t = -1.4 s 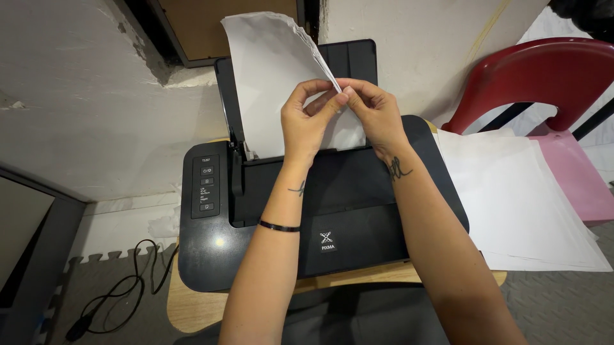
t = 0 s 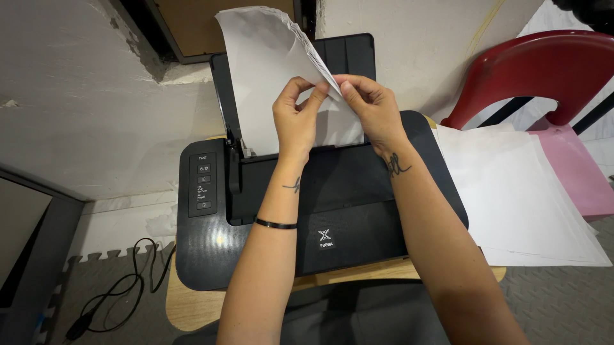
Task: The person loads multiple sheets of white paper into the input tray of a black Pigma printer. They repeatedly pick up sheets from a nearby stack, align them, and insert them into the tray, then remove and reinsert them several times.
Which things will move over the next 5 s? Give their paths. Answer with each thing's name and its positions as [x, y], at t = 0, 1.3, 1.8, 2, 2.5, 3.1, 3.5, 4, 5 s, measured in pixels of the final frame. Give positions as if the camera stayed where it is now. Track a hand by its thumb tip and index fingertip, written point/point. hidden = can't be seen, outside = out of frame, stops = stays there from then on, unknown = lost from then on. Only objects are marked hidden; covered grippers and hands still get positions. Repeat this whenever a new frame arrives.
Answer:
stack of white paper: [280, 79] [290, 70] [290, 70] [290, 70] [279, 83] [281, 81] [284, 74] stops
white paper sheet: [276, 81] [506, 192] [522, 192] [522, 192] [522, 192] [522, 192] [522, 192] [522, 192] hidden
white paper sheet: hidden hidden hidden hidden [281, 83] [286, 82] [295, 73] [454, 61] [514, 196]
left hand: [324, 84]/[322, 85] [364, 105]/[362, 103] [345, 109]/[344, 99] [339, 107]/[337, 96] [347, 95]/[333, 92] [338, 94]/[333, 95] [340, 86]/[336, 84] [349, 91]/[344, 89] [352, 95]/[348, 94]
right hand: [343, 86]/[333, 82] [544, 185]/[558, 178] [416, 88]/[418, 80] [360, 82]/[360, 70] [344, 96]/[336, 87] [349, 90]/[343, 82] [340, 112]/[347, 83] [528, 52]/[530, 41] [443, 98]/[445, 86]

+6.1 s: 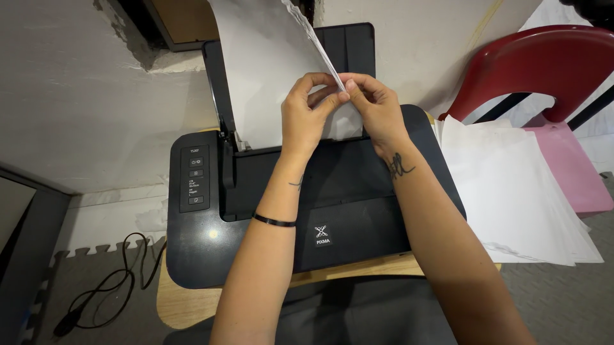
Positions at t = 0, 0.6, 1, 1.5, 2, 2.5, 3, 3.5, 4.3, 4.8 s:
stack of white paper: [278, 65] [276, 67] [266, 67] [266, 67] [266, 67] [266, 67] [283, 69] [277, 67] [297, 68] [297, 68]
white paper sheet: [276, 67] [281, 70] [292, 68] [425, 55] [517, 155] [528, 192] stops
white paper sheet: hidden hidden hidden hidden hidden hidden hidden [276, 70] [300, 59] [482, 104]
left hand: [347, 93]/[335, 81] [346, 91]/[334, 82] [329, 79]/[325, 77] [339, 74]/[336, 72] [351, 81]/[348, 83] [347, 86]/[343, 85] [347, 91]/[335, 80] [343, 91]/[331, 83] [338, 84]/[334, 76] [366, 94]/[359, 86]
right hand: [347, 83]/[337, 80] [347, 85]/[337, 81] [365, 77]/[371, 61] [444, 44]/[447, 38] [546, 173]/[560, 166] [466, 99]/[477, 83] [356, 83]/[348, 75] [345, 97]/[339, 87] [342, 107]/[349, 79] [540, 87]/[543, 82]

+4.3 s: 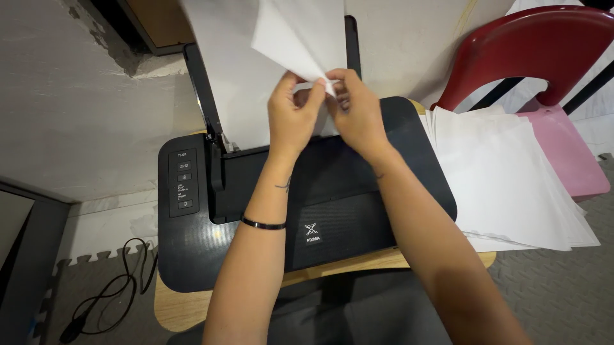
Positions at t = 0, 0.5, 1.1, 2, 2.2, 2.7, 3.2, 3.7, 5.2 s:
stack of white paper: [249, 72] [249, 72] [249, 72] [274, 77] [268, 73] [247, 71] [245, 69] [249, 61] [270, 62]
white paper sheet: [278, 58] [475, 91] [513, 197] stops
white paper sheet: hidden hidden hidden [288, 98] [285, 97] [223, 94] [206, 87] [207, 73] [482, 113]
left hand: [321, 80]/[317, 73] [348, 89]/[340, 81] [336, 88]/[333, 82] [344, 92]/[325, 81] [344, 89]/[326, 80] [332, 86]/[321, 82] [330, 75]/[320, 75] [316, 70]/[307, 65] [345, 81]/[338, 75]
right hand: [328, 103]/[333, 75] [527, 72]/[531, 67] [511, 114]/[524, 104] [339, 90]/[332, 78] [334, 92]/[328, 80] [336, 90]/[331, 79] [340, 90]/[332, 81] [340, 87]/[332, 79] [534, 122]/[537, 113]

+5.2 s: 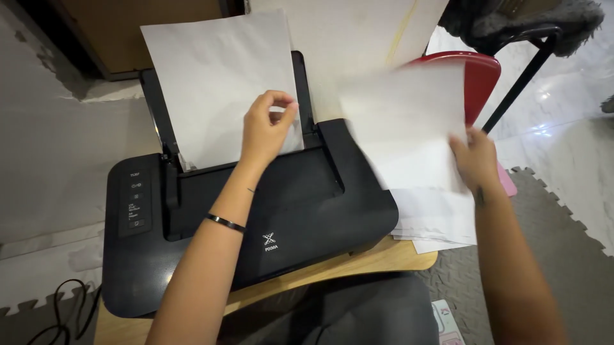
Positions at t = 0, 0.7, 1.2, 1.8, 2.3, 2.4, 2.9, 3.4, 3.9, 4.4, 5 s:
stack of white paper: [225, 86] [225, 86] [211, 91] [216, 90] [221, 92] [222, 92] [218, 96] [218, 96] [218, 96] [218, 96] [222, 87]
white paper sheet: [408, 129] [404, 183] [404, 183] [404, 183] [404, 183] [404, 183] [404, 183] [404, 183] hidden hidden hidden
white paper sheet: hidden hidden [202, 92] [206, 92] [206, 96] [206, 97] [204, 102] [363, 92] [417, 176] [424, 178] [424, 178]
left hand: [295, 104]/[289, 99] [277, 112]/[273, 105] [285, 109]/[271, 106] [278, 107]/[267, 104] [256, 94]/[244, 88] [249, 90]/[239, 86] [247, 69]/[237, 64] [266, 89]/[267, 85] [317, 117]/[312, 109] [282, 107]/[275, 97] [287, 101]/[270, 96]
right hand: [450, 137]/[452, 130] [328, 99]/[329, 89] [284, 107]/[277, 99] [286, 109]/[280, 102] [281, 109]/[275, 101] [282, 109]/[276, 101] [267, 118]/[282, 89] [412, 75]/[418, 64] [450, 175]/[470, 163] [305, 94]/[300, 86] [290, 110]/[285, 103]

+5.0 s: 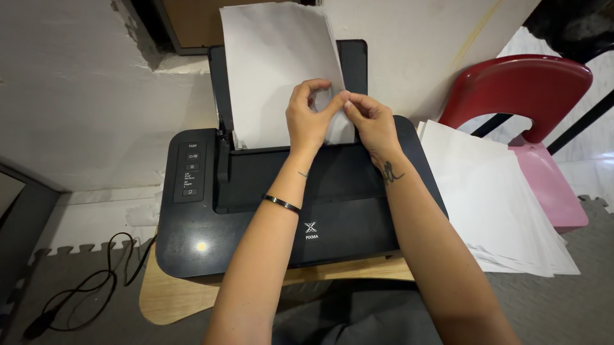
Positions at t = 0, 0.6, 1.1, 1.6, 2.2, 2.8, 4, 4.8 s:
white paper sheet: [283, 73] [286, 73] [286, 73] [301, 67] [495, 174] [494, 193] stops
white paper sheet: hidden hidden hidden hidden hidden hidden [288, 73] [499, 123]
left hand: [345, 94]/[327, 87] [344, 93]/[324, 87] [338, 90]/[324, 88] [365, 82]/[357, 76] [339, 91]/[332, 85] [333, 99]/[330, 89] [340, 93]/[330, 90] [338, 79]/[335, 86]
right hand: [345, 104]/[341, 96] [351, 99]/[341, 103] [352, 98]/[348, 114] [355, 94]/[359, 93] [530, 172]/[538, 175] [406, 108]/[406, 102] [353, 104]/[356, 83] [544, 144]/[533, 155]

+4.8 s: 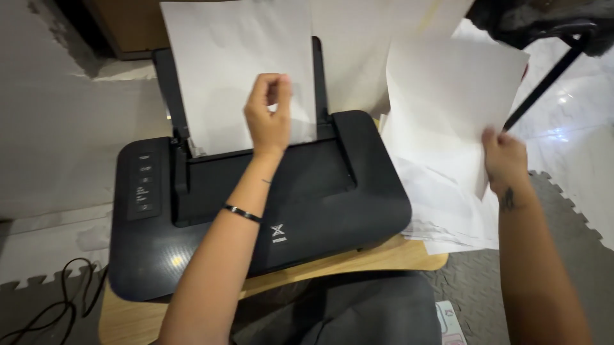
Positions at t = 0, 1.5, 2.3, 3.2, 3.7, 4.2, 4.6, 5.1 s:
stack of white paper: [240, 72] [229, 73] stops
white paper sheet: [446, 110] [440, 178] [440, 178] hidden hidden hidden hidden hidden
white paper sheet: hidden [223, 73] [326, 61] [439, 175] [439, 175] [439, 175] [439, 175] hidden
white paper sheet: hidden hidden hidden hidden [224, 75] [232, 71] [267, 56] [446, 149]
left hand: [286, 77]/[285, 84] [294, 93]/[280, 85] [298, 84]/[295, 82] [289, 91]/[284, 82] [300, 91]/[280, 82] [294, 87]/[287, 88] [329, 90]/[320, 83] [335, 97]/[327, 95]
right hand: [487, 127]/[479, 138] [298, 105]/[294, 95] [377, 77]/[377, 69] [430, 126]/[435, 116] [305, 99]/[298, 96] [304, 99]/[307, 86] [336, 89]/[338, 82] [478, 159]/[493, 155]

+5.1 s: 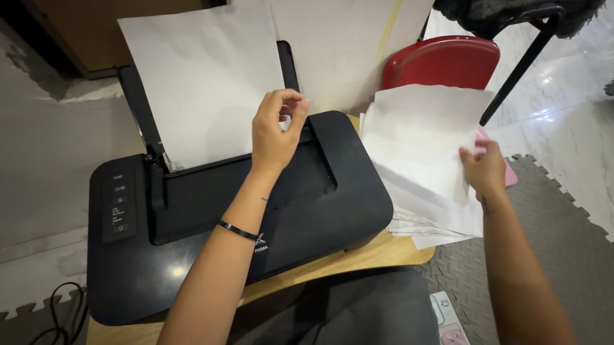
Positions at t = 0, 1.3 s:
white paper sheet: [427, 144] [423, 171]
left hand: [306, 101]/[299, 100] [276, 101]/[255, 91]
right hand: [461, 151]/[475, 146] [279, 105]/[274, 104]

